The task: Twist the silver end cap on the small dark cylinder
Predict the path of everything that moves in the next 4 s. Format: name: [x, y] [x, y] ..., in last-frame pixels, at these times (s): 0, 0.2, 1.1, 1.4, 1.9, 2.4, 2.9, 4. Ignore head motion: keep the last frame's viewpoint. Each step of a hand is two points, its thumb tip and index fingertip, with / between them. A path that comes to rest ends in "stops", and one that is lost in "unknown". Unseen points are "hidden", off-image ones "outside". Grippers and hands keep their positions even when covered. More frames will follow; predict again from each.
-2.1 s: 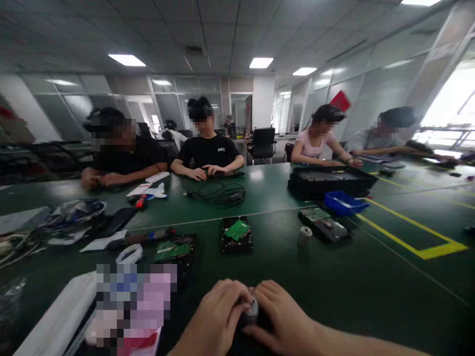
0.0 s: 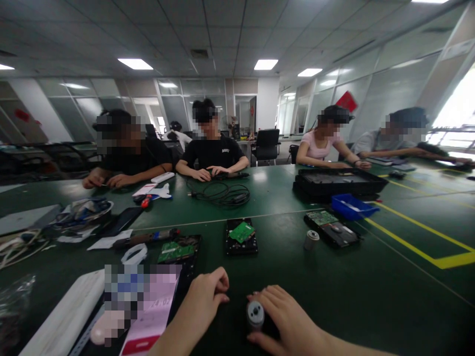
left hand: [221, 298]/[229, 291] [229, 283]/[230, 287] [251, 311]/[252, 306] [249, 310]/[253, 305] [218, 302]/[233, 281] [219, 285]/[230, 273] [244, 303]/[251, 296] [221, 288]/[224, 281]
right hand: [252, 343]/[247, 306] [251, 343]/[247, 307] [250, 343]/[252, 317] [250, 343]/[251, 316] [260, 354]/[248, 305] [290, 270]/[269, 230] [272, 329]/[252, 263] [257, 347]/[249, 309]

